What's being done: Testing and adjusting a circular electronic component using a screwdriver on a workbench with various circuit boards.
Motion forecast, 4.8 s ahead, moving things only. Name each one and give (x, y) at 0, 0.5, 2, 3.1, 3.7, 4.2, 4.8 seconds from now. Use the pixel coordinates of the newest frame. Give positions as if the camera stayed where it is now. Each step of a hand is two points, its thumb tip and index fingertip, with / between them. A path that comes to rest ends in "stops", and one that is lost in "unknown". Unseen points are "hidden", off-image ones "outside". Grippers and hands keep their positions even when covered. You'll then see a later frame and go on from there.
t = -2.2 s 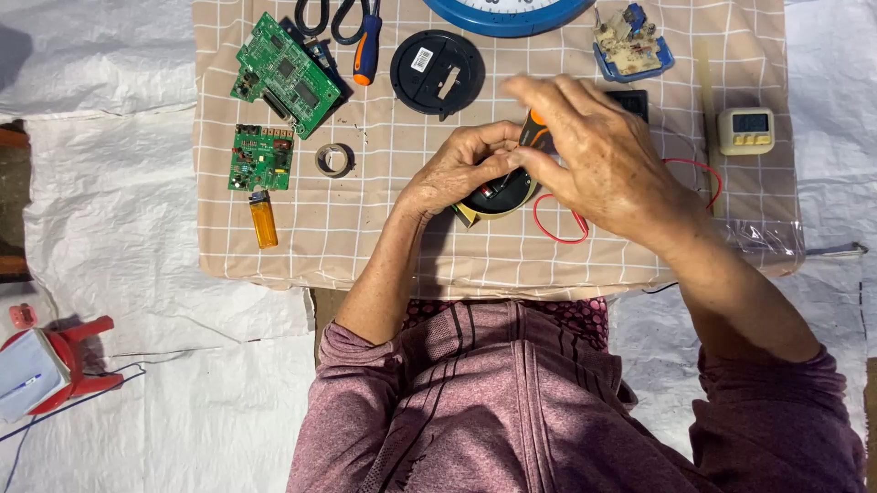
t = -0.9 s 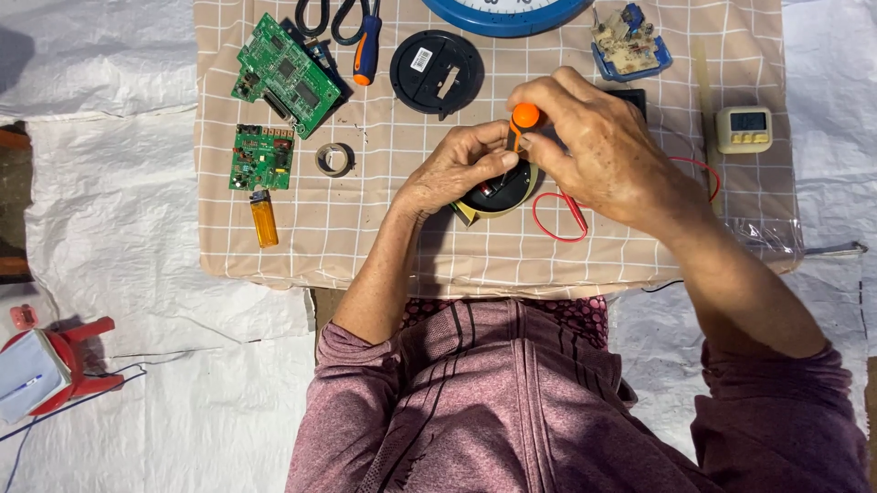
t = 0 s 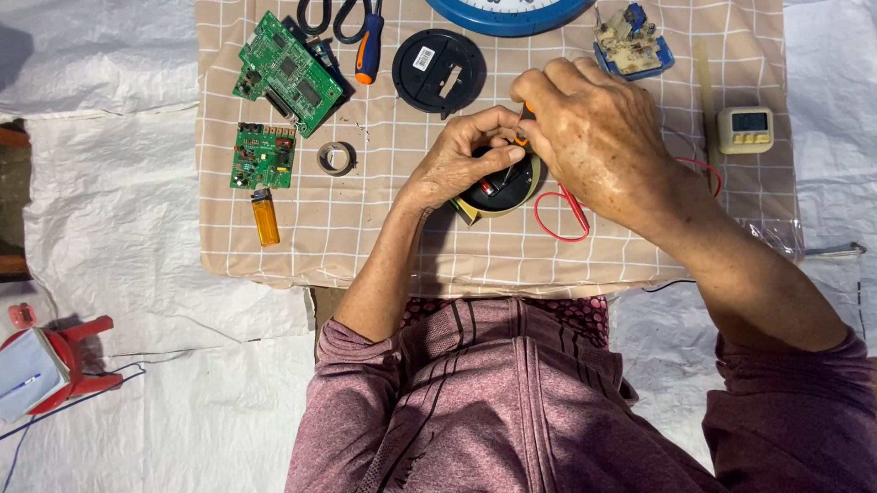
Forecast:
orange and black screwdriver: (523, 129) (528, 127) (541, 120) (553, 133) (583, 133) (571, 139) (570, 148)
round gold clock body with black mechanism: (496, 181) (497, 181) (501, 178) (499, 167) (513, 173) (505, 174) (488, 160)
left hand: (521, 159)/(526, 138) (525, 165)/(529, 143) (523, 157)/(531, 135) (534, 167)/(542, 146) (552, 164)/(561, 143) (535, 156)/(546, 134) (496, 204)/(443, 144)
right hand: (528, 120)/(529, 104) (514, 119)/(538, 105) (525, 130)/(529, 79) (533, 138)/(534, 98) (567, 145)/(581, 112) (556, 151)/(574, 115) (564, 148)/(571, 126)

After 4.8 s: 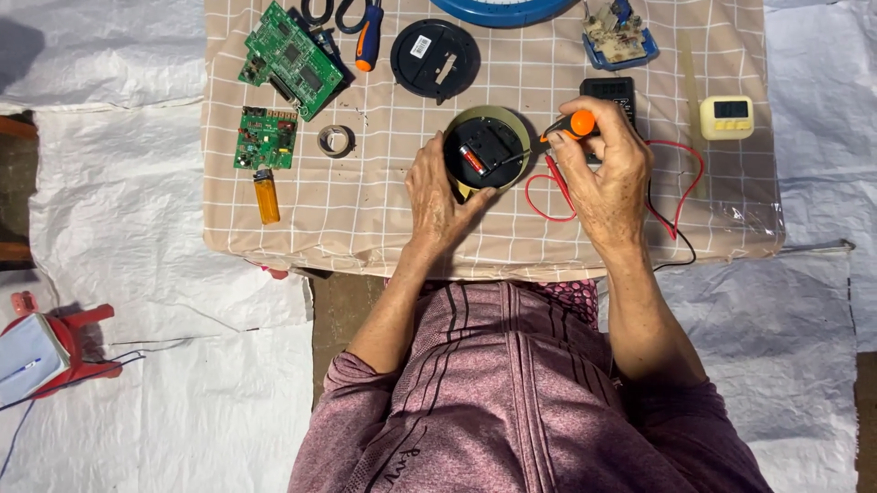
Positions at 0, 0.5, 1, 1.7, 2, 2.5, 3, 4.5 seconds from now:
orange and black screwdriver: (563, 130) (562, 137) (559, 142) (572, 139) (582, 136) (567, 131) (553, 126) (550, 108)
round gold clock body with black mechanism: (486, 149) (490, 150) (488, 152) (491, 154) (488, 155) (489, 155) (490, 156) (516, 137)
left hand: (494, 193)/(442, 133) (498, 195)/(447, 136) (497, 198)/(448, 138) (497, 202)/(449, 139) (495, 203)/(447, 141) (498, 203)/(448, 141) (499, 202)/(450, 143) (525, 143)/(541, 102)
right hand: (558, 131)/(564, 108) (550, 138)/(562, 114) (549, 142)/(562, 117) (557, 147)/(576, 118) (579, 136)/(594, 112) (563, 130)/(577, 108) (546, 124)/(559, 105) (561, 118)/(548, 75)

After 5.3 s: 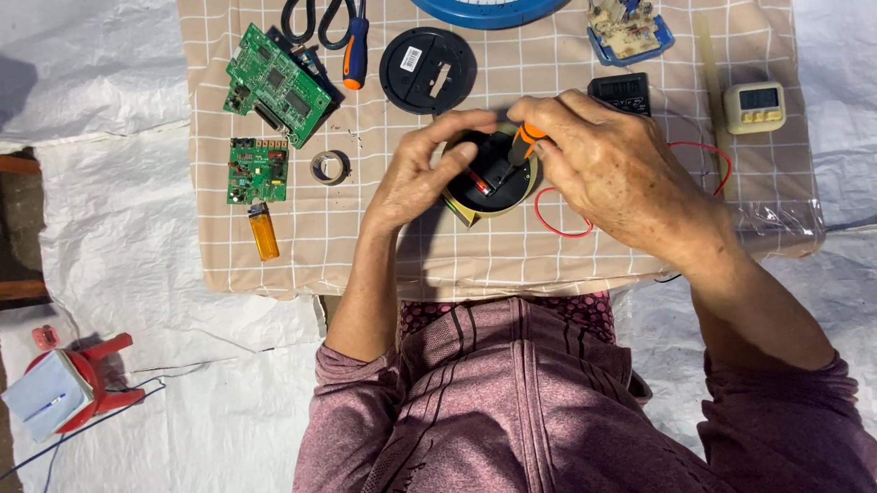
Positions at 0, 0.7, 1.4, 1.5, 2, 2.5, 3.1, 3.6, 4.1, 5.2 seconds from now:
orange and black screwdriver: (522, 145) (534, 127) (539, 129) (539, 127) (524, 136) (536, 129) (522, 136) (531, 137) (576, 131) (538, 136)
left hand: (473, 153)/(488, 116) (523, 169)/(532, 159) (521, 170)/(531, 157) (520, 171)/(534, 148) (520, 171)/(529, 161) (523, 175)/(527, 163) (518, 168)/(526, 168) (515, 167)/(533, 145) (521, 163)/(530, 124) (463, 161)/(470, 144)
right hand: (549, 144)/(518, 110) (518, 137)/(526, 83) (513, 143)/(549, 104) (525, 130)/(539, 113) (533, 142)/(515, 102) (507, 137)/(533, 70) (543, 139)/(504, 90) (535, 134)/(518, 77) (572, 131)/(579, 112) (517, 149)/(530, 130)

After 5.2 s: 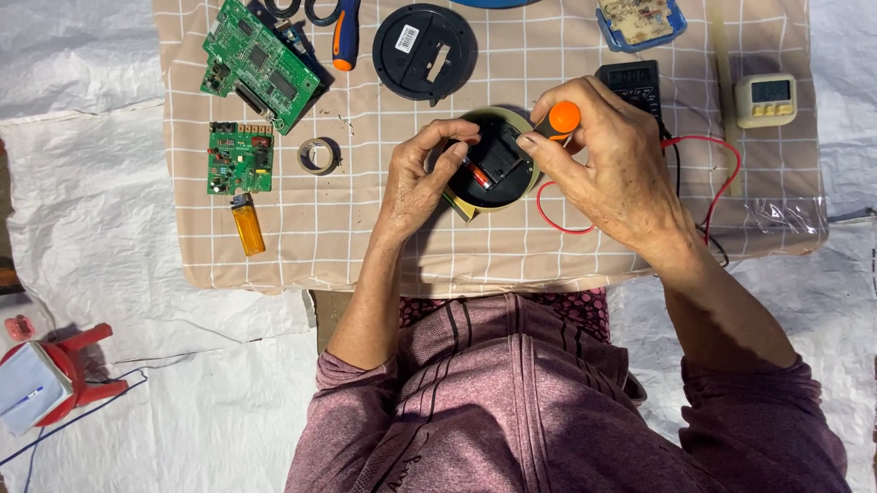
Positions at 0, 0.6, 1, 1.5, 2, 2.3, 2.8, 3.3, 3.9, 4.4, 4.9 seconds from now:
orange and black screwdriver: (551, 127) (549, 129) (548, 130) (530, 143) (540, 127) (526, 131) (535, 120) (521, 131) (525, 130) (528, 130) (535, 115)
left hand: (465, 150)/(474, 132) (468, 153)/(477, 134) (467, 152)/(474, 131) (511, 169)/(526, 142) (520, 158)/(532, 140) (528, 161)/(539, 143) (534, 167)/(549, 141) (527, 164)/(543, 135) (523, 156)/(539, 136) stops
right hand: (527, 141)/(543, 120) (525, 143)/(540, 123) (533, 148)/(541, 100) (545, 154)/(515, 110) (523, 137)/(524, 94) (547, 129)/(523, 112) (522, 116)/(563, 115) (529, 137)/(508, 94) (540, 120)/(529, 120) (530, 137)/(499, 92) (505, 122)/(521, 55)

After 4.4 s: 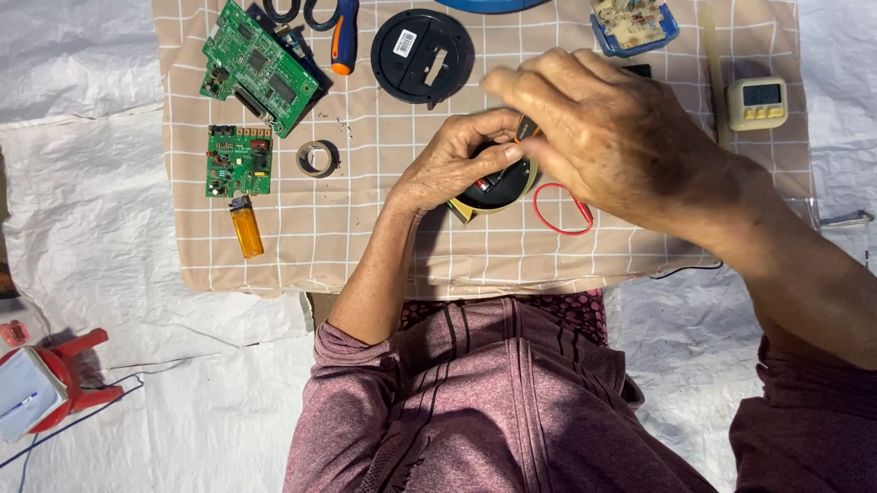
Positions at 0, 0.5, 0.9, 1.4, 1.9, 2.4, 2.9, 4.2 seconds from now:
orange and black screwdriver: (525, 130) (532, 116) (528, 113) (515, 127) (517, 134) (532, 116) (523, 118) (523, 93)
right hand: (526, 138)/(496, 93) (502, 124)/(517, 58) (505, 124)/(547, 100) (516, 124)/(517, 110) (526, 136)/(517, 120) (505, 127)/(539, 89) (517, 114)/(543, 102) (508, 96)/(527, 49)

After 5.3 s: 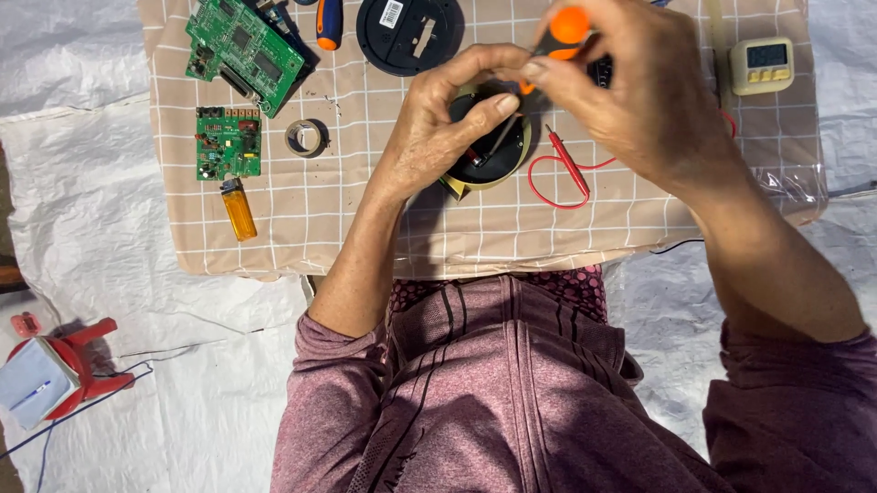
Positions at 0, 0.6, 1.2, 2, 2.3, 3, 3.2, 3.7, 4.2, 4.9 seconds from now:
orange and black screwdriver: (545, 58) (622, 138) (637, 163) (615, 158) (579, 153) (548, 141) (547, 139) (525, 117) (518, 104) (516, 85)
left hand: (516, 108)/(525, 65) (472, 163)/(477, 158) (486, 156)/(486, 152) (443, 144)/(451, 135) (424, 141)/(425, 140) (426, 143)/(427, 145) (428, 142)/(427, 144) (472, 144)/(482, 105) (504, 144)/(513, 119) (506, 132)/(520, 111)
right hand: (524, 65)/(544, 35) (636, 135)/(656, 113) (652, 163)/(680, 142) (627, 162)/(650, 136) (578, 153)/(596, 131) (543, 145)/(555, 119) (540, 143)/(553, 116) (520, 135)/(532, 87) (504, 110)/(541, 73) (497, 87)/(546, 62)

